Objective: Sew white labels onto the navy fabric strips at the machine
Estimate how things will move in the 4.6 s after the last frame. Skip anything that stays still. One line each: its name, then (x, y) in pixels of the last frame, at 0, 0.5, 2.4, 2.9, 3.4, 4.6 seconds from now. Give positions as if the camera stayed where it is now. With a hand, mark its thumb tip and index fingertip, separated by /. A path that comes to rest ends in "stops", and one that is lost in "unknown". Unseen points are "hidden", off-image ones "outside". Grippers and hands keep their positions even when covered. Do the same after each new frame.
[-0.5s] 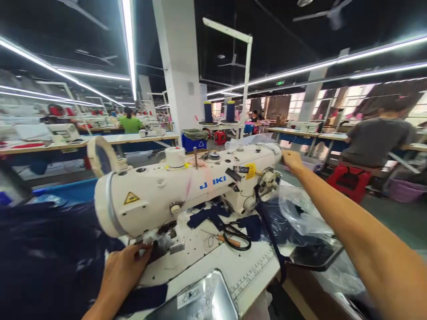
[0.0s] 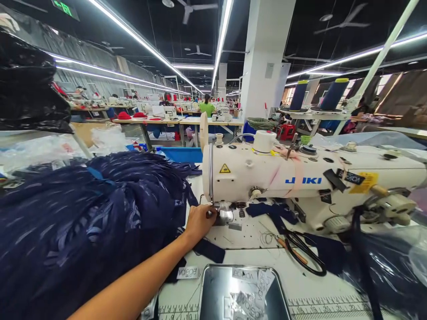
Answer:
navy fabric strip with white label: (208, 250) (209, 250) (209, 250) (210, 249) (208, 245) (212, 240)
left hand: (214, 213)/(216, 216) (213, 216)/(216, 217) (214, 214)/(217, 215) (213, 214)/(217, 215) (209, 216)/(212, 222) (230, 244)/(233, 254)

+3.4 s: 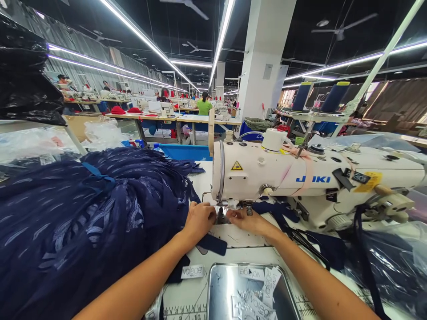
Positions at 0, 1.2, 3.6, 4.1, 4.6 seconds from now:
left hand: (214, 215)/(216, 221) (237, 242)/(240, 252) (219, 213)/(220, 215) stops
right hand: (232, 222)/(228, 225) (223, 221)/(227, 225) (228, 211)/(224, 213) unknown

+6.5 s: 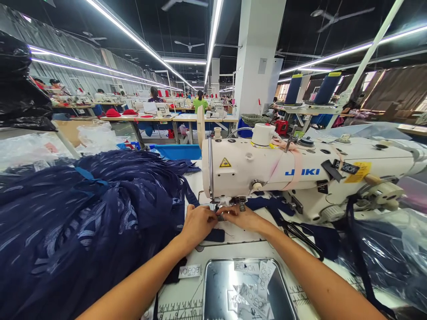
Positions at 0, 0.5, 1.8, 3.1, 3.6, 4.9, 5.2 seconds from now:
navy fabric strip with white label: (213, 236) (206, 234) (218, 226) (213, 226) (211, 229) (212, 215) (211, 214)
left hand: (214, 217)/(215, 223) (189, 201)/(192, 202) (196, 224)/(208, 222) (205, 218)/(199, 233) (201, 232)/(200, 235) (197, 212)/(206, 210) (203, 217)/(211, 207)
right hand: (225, 214)/(218, 216) (223, 230)/(224, 230) (230, 232)/(224, 223) (219, 225)/(214, 231) (215, 227)/(211, 234) (221, 219)/(223, 227) (221, 219)/(221, 222)

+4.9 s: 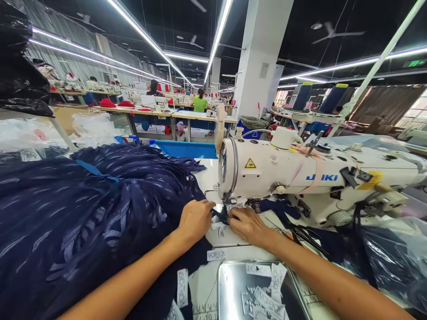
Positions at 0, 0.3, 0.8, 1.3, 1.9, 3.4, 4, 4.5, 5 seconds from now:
navy fabric strip with white label: (221, 215) (220, 214) (224, 215) (224, 218) (224, 214) (225, 213) (225, 213) (224, 211) (211, 203)
left hand: (208, 211)/(216, 210) (214, 217)/(221, 207) (220, 222)/(219, 222) (218, 227)/(220, 224) (216, 221)/(224, 220) (215, 218)/(223, 216) (216, 216)/(221, 213) (215, 211)/(220, 208) (199, 211)/(203, 211)
right hand: (232, 220)/(233, 227) (231, 220)/(230, 223) (230, 218)/(231, 225) (235, 225)/(228, 224) (237, 223)/(227, 219) (239, 223)/(228, 218) (236, 220)/(229, 214) (237, 217)/(230, 208) (232, 231)/(230, 237)

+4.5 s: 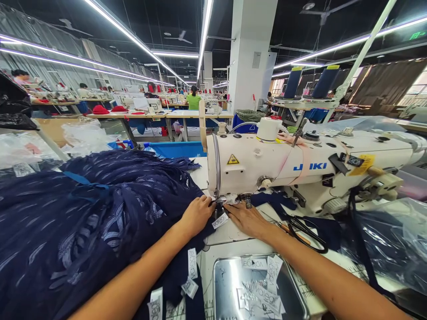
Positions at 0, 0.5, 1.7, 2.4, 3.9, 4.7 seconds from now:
navy fabric strip with white label: (219, 209) (206, 202) (201, 238) (201, 251) (197, 224) (165, 245)
left hand: (209, 209)/(215, 206) (194, 211)/(198, 211) (181, 235)/(191, 237) (190, 248)/(192, 243) (188, 240)/(189, 227) (147, 269)/(144, 247)
right hand: (231, 214)/(224, 205) (226, 229)/(224, 234) (266, 221)/(260, 222) (234, 214)/(238, 220) (242, 238)/(240, 240) (199, 285)/(204, 294)

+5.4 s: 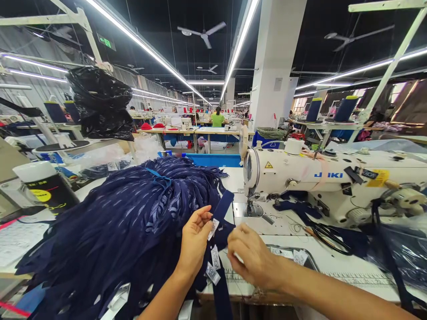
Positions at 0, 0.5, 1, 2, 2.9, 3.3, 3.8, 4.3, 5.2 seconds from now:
black-handled scissors: (326, 236) (326, 236) (326, 236) (283, 240) (251, 238) (245, 239) (245, 242) (258, 235) (287, 235)
navy fabric strip with white label: (221, 210) (221, 209) (222, 210) (220, 224) (207, 221) (209, 222) (211, 224) (211, 222) (218, 222)
left hand: (214, 221)/(210, 208) (219, 224)/(213, 208) (221, 220)/(216, 215) (220, 229)/(222, 231) (211, 231)/(206, 228) (211, 232)/(207, 230) (212, 234)/(208, 233) (216, 235)/(211, 230) (221, 239)/(221, 235)
right hand: (232, 249)/(229, 260) (219, 219)/(219, 223) (267, 229)/(271, 232) (286, 247)/(289, 237) (254, 245)/(258, 240) (247, 246)/(253, 241) (249, 250)/(256, 246) (261, 241)/(266, 237) (225, 229)/(226, 236)

